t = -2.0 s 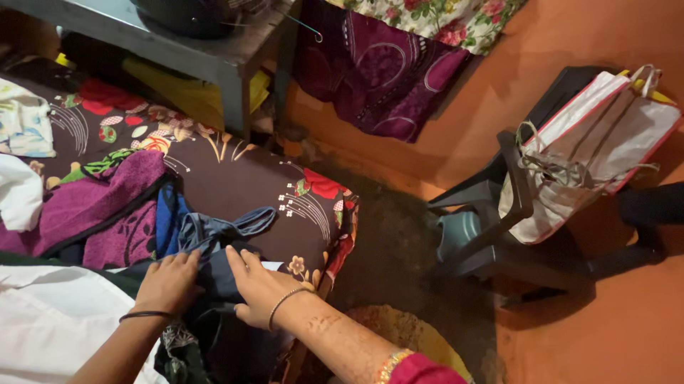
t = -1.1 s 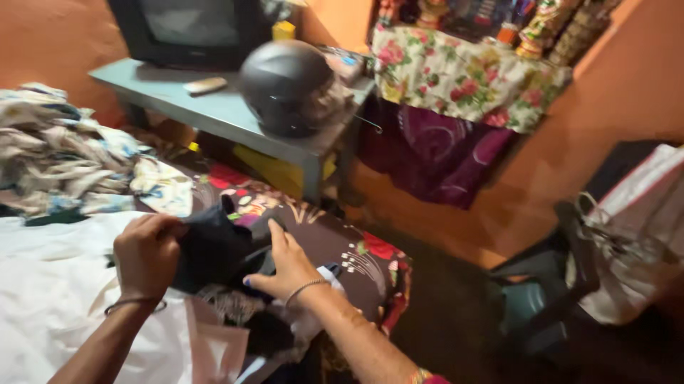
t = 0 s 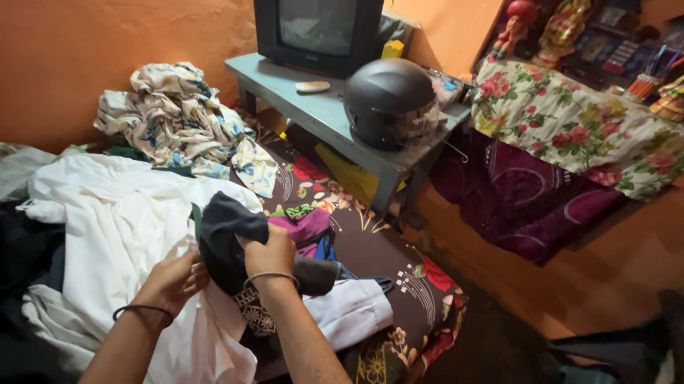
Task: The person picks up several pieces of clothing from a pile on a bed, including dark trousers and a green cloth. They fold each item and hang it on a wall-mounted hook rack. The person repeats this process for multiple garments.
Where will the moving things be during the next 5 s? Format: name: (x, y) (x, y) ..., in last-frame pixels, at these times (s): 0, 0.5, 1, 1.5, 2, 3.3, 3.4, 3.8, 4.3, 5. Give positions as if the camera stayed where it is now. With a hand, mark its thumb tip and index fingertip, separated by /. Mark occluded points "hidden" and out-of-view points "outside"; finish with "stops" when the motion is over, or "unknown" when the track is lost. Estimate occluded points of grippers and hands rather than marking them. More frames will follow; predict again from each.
dark grey trousers: (244, 243) (229, 232) (257, 242) (321, 299) stops
green embroidered cloth: (214, 267) (206, 262) (150, 248) (181, 284) (162, 277) (127, 192) (127, 192) (127, 192) (135, 194) (185, 218)
white shirt: (134, 251) (134, 251) (134, 251) (134, 251) (134, 251) (107, 213) (108, 199) (85, 162) (22, 97) (108, 199)
left hand: (189, 244)/(201, 258) (191, 232)/(193, 241) (101, 206)/(118, 202) (178, 249)/(203, 247) (139, 218)/(157, 225) (110, 263)/(88, 271) (116, 246)/(103, 249) (102, 147)/(109, 149) (86, 246)/(53, 226) (113, 256)/(107, 258)
right hand: (238, 233)/(247, 228) (219, 217)/(219, 212) (232, 243)/(269, 231) (192, 229)/(186, 234) (166, 245)/(148, 212) (124, 266)/(154, 206) (121, 266)/(148, 205) (126, 167)/(116, 167) (20, 62)/(27, 61) (126, 277)/(135, 228)

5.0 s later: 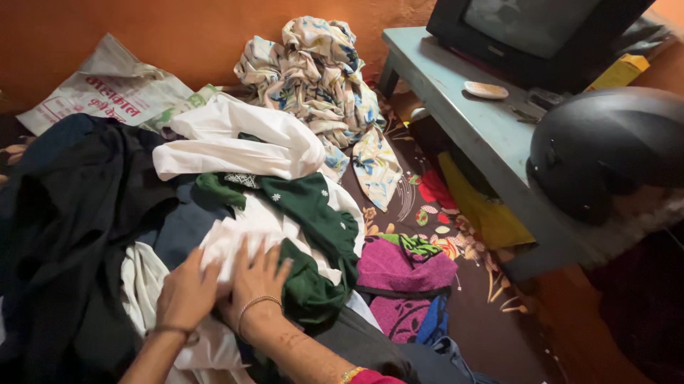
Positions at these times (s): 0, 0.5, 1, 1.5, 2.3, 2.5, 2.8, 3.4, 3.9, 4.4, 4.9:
green embroidered cloth: (310, 240) (299, 182) (306, 205) (306, 205) (306, 205) (306, 205) (306, 205) (306, 205) (306, 205) (306, 205) hidden
white shirt: (244, 219) (223, 201) (252, 218) (252, 218) (252, 218) (252, 218) (252, 218) (252, 218) (252, 218) (252, 218) hidden
navy blue trousers: (187, 224) (187, 224) (187, 224) (201, 262) (209, 278) (209, 292) (202, 309) outside outside outside hidden
left hand: (215, 263)/(208, 258) (165, 141)/(179, 157) (177, 287)/(164, 289) (232, 300)/(240, 285) (218, 215)/(228, 242) (247, 233)/(247, 236) (230, 224)/(250, 219) (198, 178)/(303, 183) unknown
right hand: (223, 300)/(250, 237) (234, 167)/(278, 115) (226, 336)/(225, 261) (228, 307)/(242, 249) (245, 333)/(251, 267) (236, 369)/(244, 290) (320, 239)/(300, 204) unknown

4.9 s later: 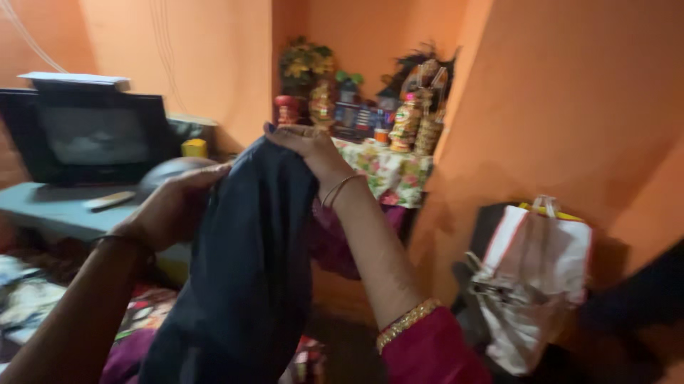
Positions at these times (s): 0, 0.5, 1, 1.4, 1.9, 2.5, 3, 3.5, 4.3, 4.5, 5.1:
navy blue trousers: (246, 267) (396, 228) (463, 220) (465, 232) (451, 225) (463, 225) (499, 210) (566, 190) (676, 148) outside outside
left hand: (221, 167)/(245, 170) (405, 136)/(406, 136) (462, 117)/(462, 130) (469, 152)/(453, 150) (479, 147)/(472, 161) (473, 153)/(478, 163) (504, 136)/(517, 146) (574, 92)/(587, 116) (682, 51)/outside outside outside
right hand: (268, 129)/(267, 138) (429, 108)/(409, 111) (494, 144)/(472, 155) (487, 153)/(480, 152) (485, 151)/(475, 156) (506, 148)/(500, 149) (541, 127)/(536, 128) (623, 79)/(617, 87) outside outside outside

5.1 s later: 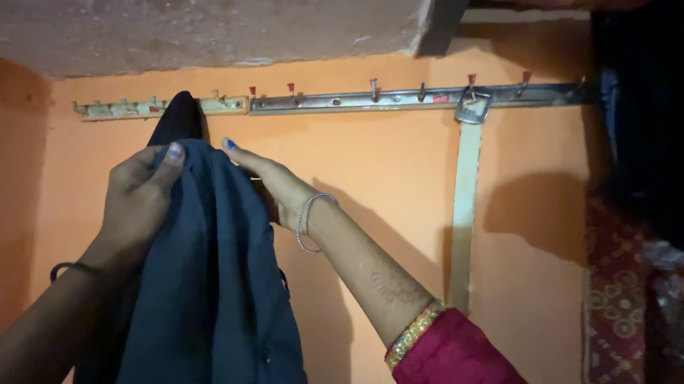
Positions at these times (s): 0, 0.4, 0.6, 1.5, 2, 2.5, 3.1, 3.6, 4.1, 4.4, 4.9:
navy blue trousers: (214, 272) (197, 242) (171, 240) (139, 213) (148, 192) (148, 191) (158, 187) (149, 189) (151, 188) (134, 193) (107, 209)
left hand: (177, 149)/(192, 159) (169, 139)/(151, 145) (162, 119)/(149, 122) (122, 92)/(106, 107) (125, 73)/(109, 83) (130, 76)/(121, 73) (142, 91)/(135, 82) (143, 95)/(131, 85) (143, 102)/(130, 91) (150, 111)/(135, 99) (104, 150)/(101, 147)
right hand: (227, 146)/(218, 173) (206, 142)/(211, 167) (197, 120)/(198, 132) (165, 120)/(163, 104) (167, 92)/(163, 85) (170, 99)/(167, 100) (182, 100)/(179, 77) (150, 103)/(149, 78) (155, 130)/(185, 105) (119, 149)/(179, 117) (131, 170)/(179, 141)

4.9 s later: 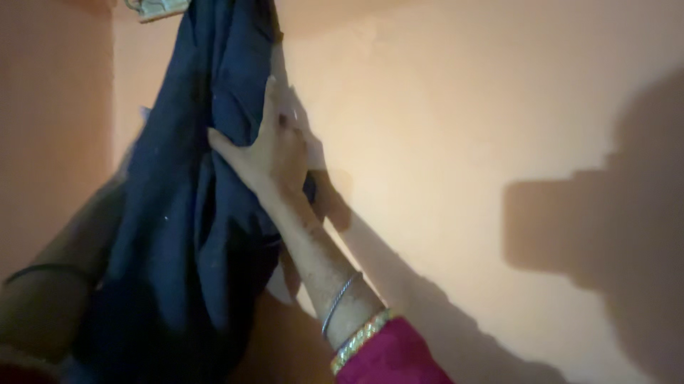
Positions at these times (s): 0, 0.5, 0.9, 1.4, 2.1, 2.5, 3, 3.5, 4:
navy blue trousers: (192, 197) (209, 227) (253, 253) (288, 286) (301, 333) (342, 266) stops
left hand: (183, 112)/(188, 106) (192, 197)/(195, 197) (213, 215)/(205, 223) (223, 292)/(208, 279) (213, 330)/(195, 321) (213, 330)/(183, 298) (231, 198)/(190, 130) (86, 179)/outside unknown
right hand: (216, 140)/(278, 88) (215, 196)/(277, 132) (240, 233)/(296, 184) (249, 284)/(301, 228) (257, 373)/(278, 316) (265, 364)/(285, 305) (242, 243)/(240, 178) (167, 222)/(198, 89) (115, 262)/outside

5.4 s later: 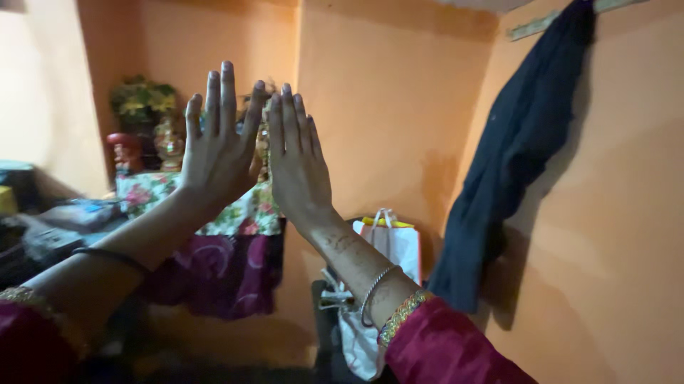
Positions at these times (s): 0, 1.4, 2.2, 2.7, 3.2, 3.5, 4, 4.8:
left hand: (254, 152)/(255, 86) outside outside outside outside outside outside outside
right hand: (285, 153)/(278, 98) outside outside outside outside outside outside outside

